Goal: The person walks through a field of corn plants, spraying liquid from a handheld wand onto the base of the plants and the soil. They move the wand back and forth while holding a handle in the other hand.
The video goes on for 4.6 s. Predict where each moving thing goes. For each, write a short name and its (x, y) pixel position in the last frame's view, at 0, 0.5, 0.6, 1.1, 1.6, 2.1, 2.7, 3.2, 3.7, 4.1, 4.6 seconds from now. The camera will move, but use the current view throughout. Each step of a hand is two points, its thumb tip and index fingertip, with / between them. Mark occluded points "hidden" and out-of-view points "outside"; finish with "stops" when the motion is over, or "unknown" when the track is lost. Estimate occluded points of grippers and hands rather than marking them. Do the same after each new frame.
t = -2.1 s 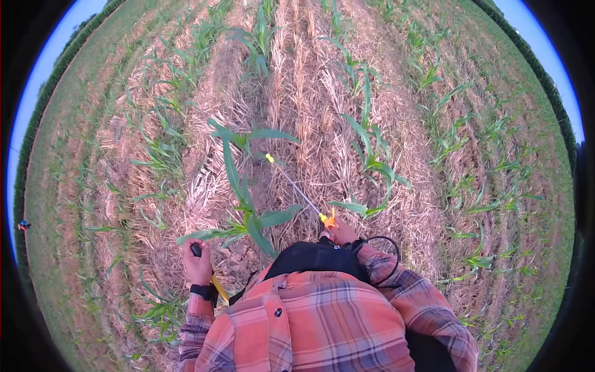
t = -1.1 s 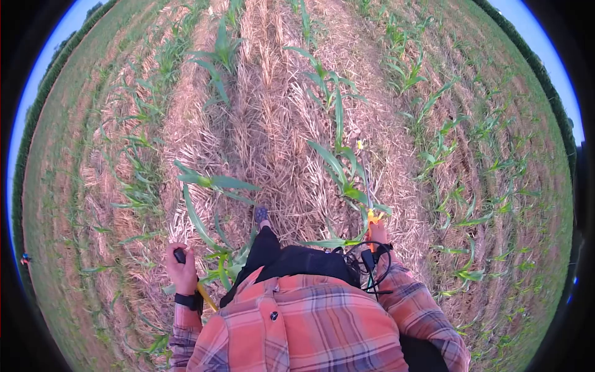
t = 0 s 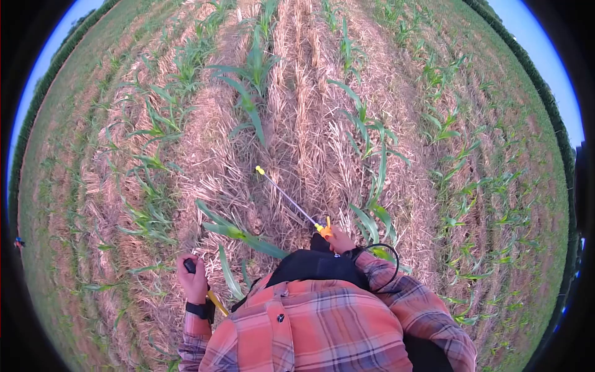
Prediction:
spray wand with orange grip and yellow nozzle: (296, 205) (358, 158) (371, 151) (390, 131) (328, 91) (297, 79) (355, 68) (356, 57) (311, 34) (308, 34) (344, 26)
yellow pump lever with black handle: (206, 291) (247, 215) (250, 206) (246, 164) (221, 119) (235, 80) (269, 46) (264, 42) (249, 32) (256, 21) (280, 1)
left hand: (200, 261)/(195, 260) (248, 185)/(244, 183) (252, 176)/(248, 173) (246, 139)/(244, 136) (225, 101)/(221, 99) (237, 67)/(234, 64) (270, 36)/(268, 34) (265, 33)/(262, 31) (252, 25)/(250, 24) (259, 16)/(258, 14) outside
right hand: (326, 236)/(327, 229) (368, 191)/(371, 188) (379, 184)/(381, 181) (393, 158)/(392, 159) (339, 115)/(340, 115) (318, 96)/(320, 96) (361, 85)/(364, 87) (358, 74)/(358, 78) (324, 51)/(325, 52) (321, 48)/(322, 51) (346, 39)/(346, 41)

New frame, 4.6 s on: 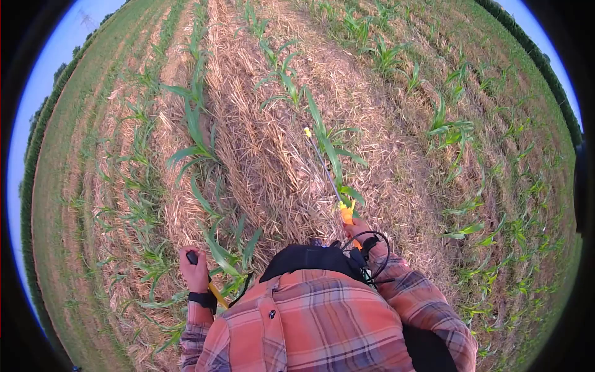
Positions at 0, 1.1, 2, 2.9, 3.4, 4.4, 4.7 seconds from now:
spray wand with orange grip and yellow nozzle: (330, 179) (235, 130) (271, 80) (226, 71) (218, 67) (254, 39) (211, 44)
yellow pump lever with black handle: (208, 283) (155, 199) (162, 121) (152, 105) (159, 81) (179, 49) (170, 50)
left hand: (203, 254)/(197, 252) (155, 179)/(152, 178) (163, 109)/(161, 108) (154, 97)/(151, 97) (161, 75)/(158, 75) (182, 45)/(180, 44) (172, 47)/(169, 46)
right hand: (343, 227)/(344, 228) (260, 158)/(265, 161) (278, 102)/(281, 106) (241, 83)/(244, 85) (235, 73)/(239, 75) (258, 51)/(260, 53) (227, 45)/(230, 47)

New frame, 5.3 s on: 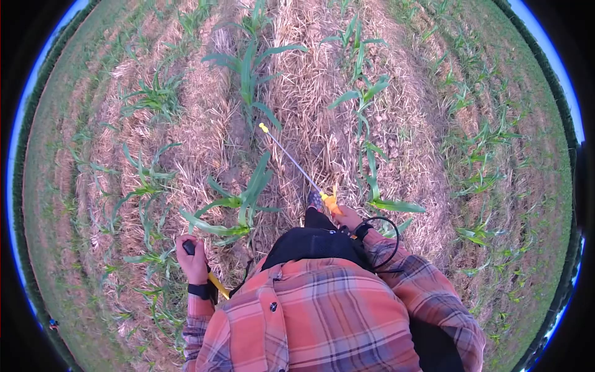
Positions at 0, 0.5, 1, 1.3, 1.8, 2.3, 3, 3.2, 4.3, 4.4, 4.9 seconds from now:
spray wand with orange grip and yellow nozzle: (301, 170) (390, 141) (381, 122) (332, 93) (271, 86) (357, 63) (348, 37) (315, 25) (345, 4) (354, 5) (351, 0)
yellow pump lever with black handle: (209, 274) (232, 187) (225, 141) (199, 121) (200, 103) (245, 46) (249, 24) (240, 13) outside outside outside
left hand: (200, 241)/(194, 239) (232, 150)/(227, 147) (229, 113)/(225, 111) (205, 97)/(200, 94) (203, 82)/(199, 80) (251, 34)/(247, 30) (253, 17)/(250, 14) (243, 6)/(240, 6) outside outside outside
right hand: (330, 216)/(334, 218) (384, 180)/(383, 185) (375, 161)/(376, 164) (342, 133)/(347, 137) (307, 112)/(311, 114) (361, 92)/(362, 96) (356, 62)/(360, 66) (333, 45)/(338, 49) (348, 17)/(350, 20) (356, 17)/(357, 21) (354, 12)/(354, 15)

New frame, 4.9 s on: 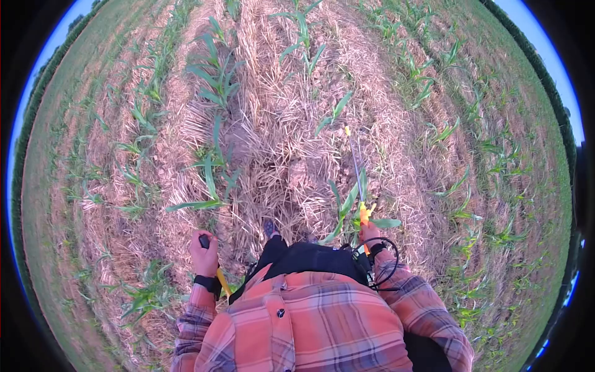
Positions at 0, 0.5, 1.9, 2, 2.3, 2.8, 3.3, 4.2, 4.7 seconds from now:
spray wand with orange grip and yellow nozzle: (357, 178) (254, 162) (316, 66) (302, 65) (255, 56) (253, 47) (313, 25) (260, 15) (249, 13)
yellow pump lever with black handle: (218, 271) (129, 257) (237, 74) (234, 68) (208, 62) (206, 51) (233, 23) (226, 9) outside
left hand: (213, 238)/(208, 236) (123, 239)/(120, 239) (241, 54)/(237, 57) (239, 49)/(235, 51) (211, 49)/(209, 47) (206, 41)/(204, 41) (235, 17)/(235, 16) (227, 4)/(227, 4) outside
right hand: (361, 223)/(361, 227) (296, 202)/(298, 202) (336, 92)/(339, 95) (324, 88)/(329, 92) (284, 69)/(287, 72) (278, 56)/(282, 59) (322, 40)/(324, 44) (283, 18)/(286, 20) (273, 14)/(275, 16)

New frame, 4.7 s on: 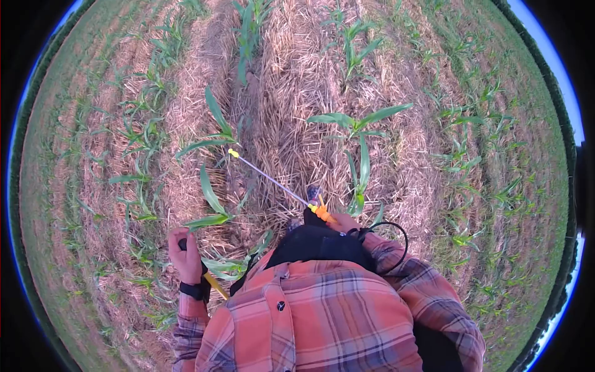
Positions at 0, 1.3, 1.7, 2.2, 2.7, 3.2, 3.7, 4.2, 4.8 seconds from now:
spray wand with orange grip and yellow nozzle: (281, 186) (352, 105) (285, 78) (280, 58) (336, 49) (339, 38) (301, 13) (314, 6) outside
yellow pump lever with black handle: (205, 273) (252, 115) (226, 89) (221, 62) (251, 0) (264, 12) outside outside outside
left hand: (190, 236)/(187, 233) (256, 86)/(255, 84) (225, 69)/(224, 68) (222, 47)/(220, 44) outside (266, 4)/(266, 2) outside outside outside
right hand: (328, 226)/(330, 223) (369, 146)/(369, 150) (324, 103)/(325, 105) (312, 80)/(314, 83) (348, 71)/(349, 75) (351, 57)/(354, 60) (325, 23)/(327, 27) (326, 18)/(329, 21) (339, 8)/(341, 11)

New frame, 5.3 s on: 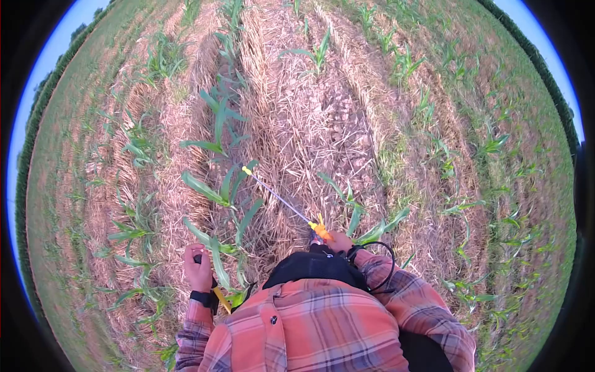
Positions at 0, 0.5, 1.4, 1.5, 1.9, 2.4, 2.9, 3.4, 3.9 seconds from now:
spray wand with orange grip and yellow nozzle: (286, 204) (359, 156) (280, 97) (266, 95) (254, 90) (311, 48) (319, 31) (257, 24) (264, 17)
yellow pump lever with black handle: (214, 286) (228, 226) (201, 124) (197, 123) (201, 84) (220, 43) (218, 33) (212, 23) (223, 5)
left hand: (205, 252)/(201, 248) (223, 189)/(220, 184) (202, 104)/(201, 101) (197, 104)/(196, 102) (198, 71)/(197, 69) (219, 34)/(218, 33) (217, 27)/(216, 26) (211, 19)/(210, 19) (222, 2)/(221, 2)
right hand: (325, 240)/(328, 239) (369, 198)/(369, 202) (311, 119)/(315, 123) (300, 113)/(305, 117) (289, 99)/(292, 101) (323, 67)/(324, 71) (325, 46)/(325, 49) (278, 27)/(282, 31) (283, 20)/(285, 23)

